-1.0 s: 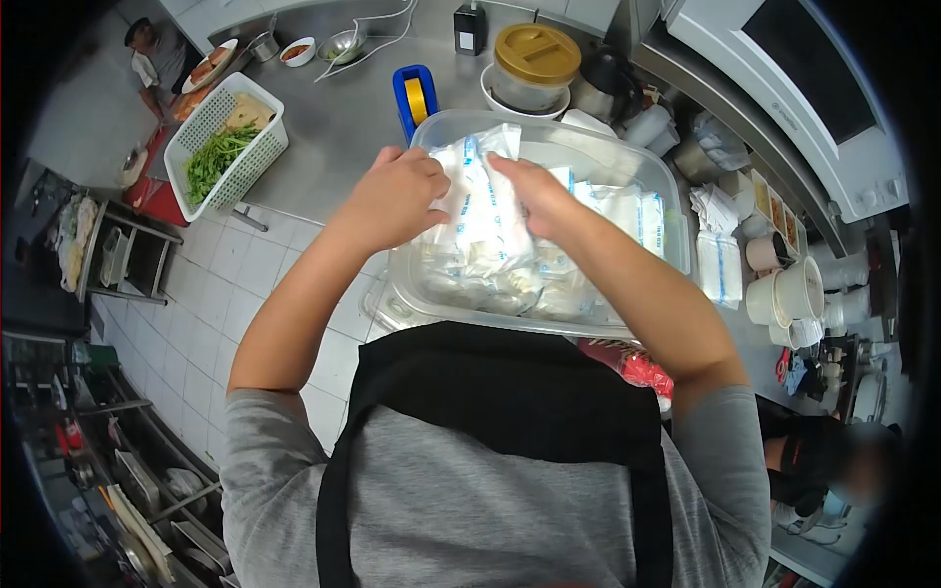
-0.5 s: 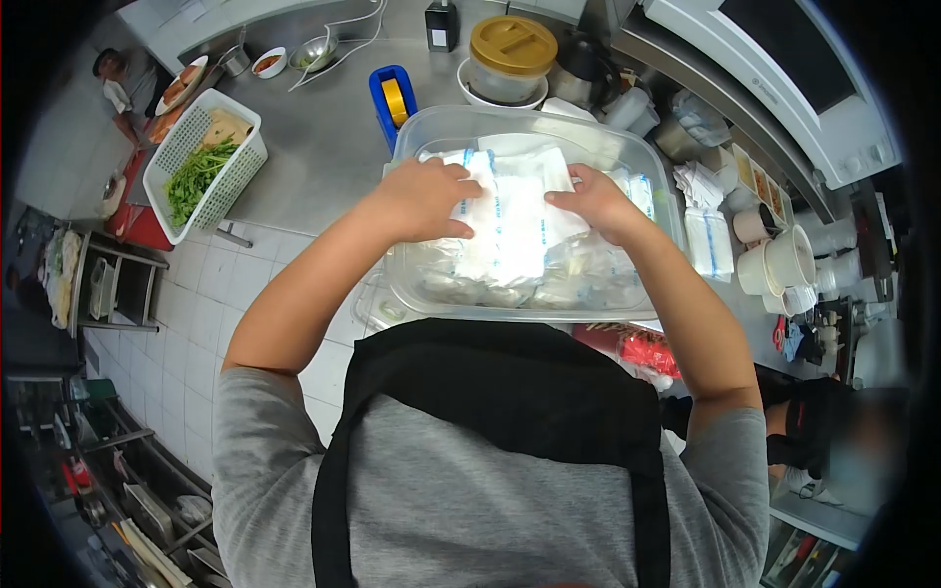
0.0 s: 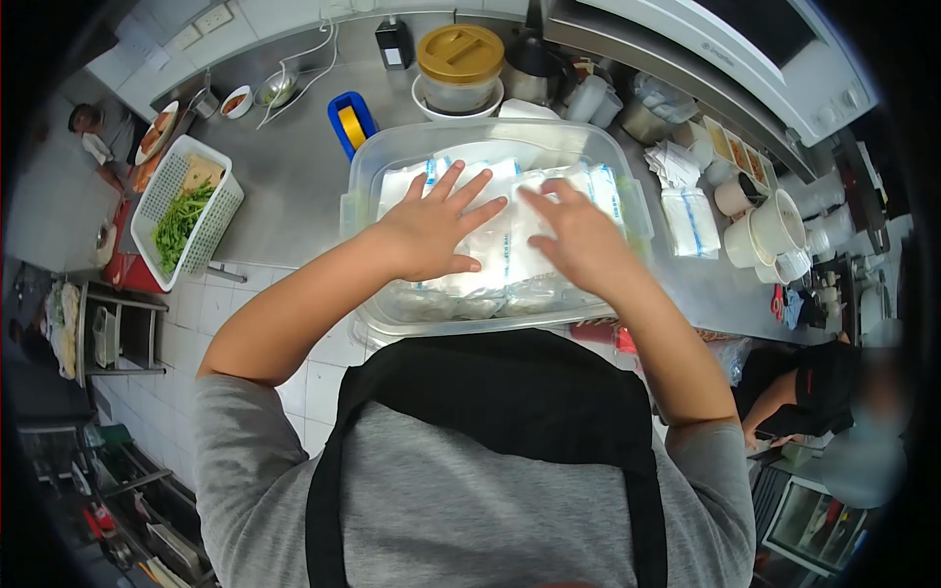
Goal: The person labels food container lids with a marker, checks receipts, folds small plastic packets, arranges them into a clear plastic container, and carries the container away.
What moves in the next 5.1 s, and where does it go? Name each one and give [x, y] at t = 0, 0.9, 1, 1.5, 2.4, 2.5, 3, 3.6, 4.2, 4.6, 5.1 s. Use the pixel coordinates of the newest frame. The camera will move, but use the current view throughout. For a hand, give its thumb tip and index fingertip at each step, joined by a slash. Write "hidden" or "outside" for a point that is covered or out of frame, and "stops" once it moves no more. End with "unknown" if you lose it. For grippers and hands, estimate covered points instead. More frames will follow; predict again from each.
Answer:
clear plastic container: [496, 229] [511, 229] [506, 237] [492, 244] [492, 244] [492, 244] [476, 242] [367, 375] [391, 319] stops
single white plastic packet: hidden [573, 142] [570, 146] [688, 173] [541, 238] [541, 238] [541, 238] [541, 238] [541, 238] [541, 238] hidden
left hand: [472, 266]/[499, 206] [458, 346]/[440, 327] [448, 346]/[429, 327] [456, 343]/[403, 317] [330, 345]/[271, 334] [333, 304]/[290, 298] [386, 326]/[346, 291] [350, 463]/[338, 459] [434, 460]/[413, 448] [433, 459]/[412, 446] [419, 452]/[407, 437]
right hand: [537, 240]/[532, 190] [588, 148]/[592, 152] [577, 147]/[586, 148] [700, 166]/[715, 139] [596, 242]/[575, 173] [636, 212]/[646, 135] [603, 266]/[588, 243] [429, 383]/[422, 368] [416, 345]/[420, 338] [411, 362]/[423, 349] [506, 402]/[504, 392]

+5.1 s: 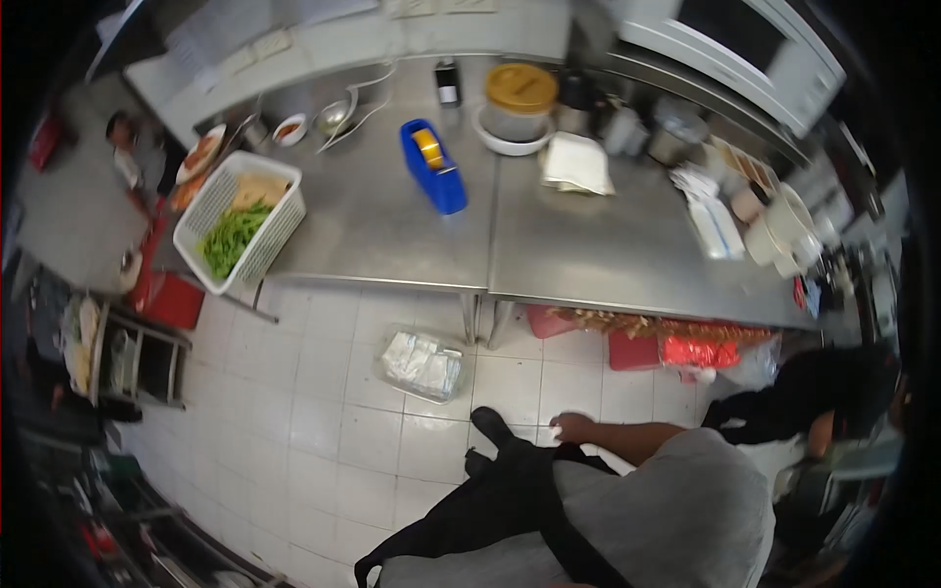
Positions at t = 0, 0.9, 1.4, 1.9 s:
stack of white paper napkins: [576, 160] [583, 153] [514, 199] [529, 207]
left hand: [466, 497]/[452, 482] [518, 413]/[500, 398] [505, 293]/[488, 268] [547, 263]/[528, 228]
right hand: [555, 438]/[551, 429] [586, 182]/[574, 170] [543, 228]/[525, 220] [761, 19]/outside

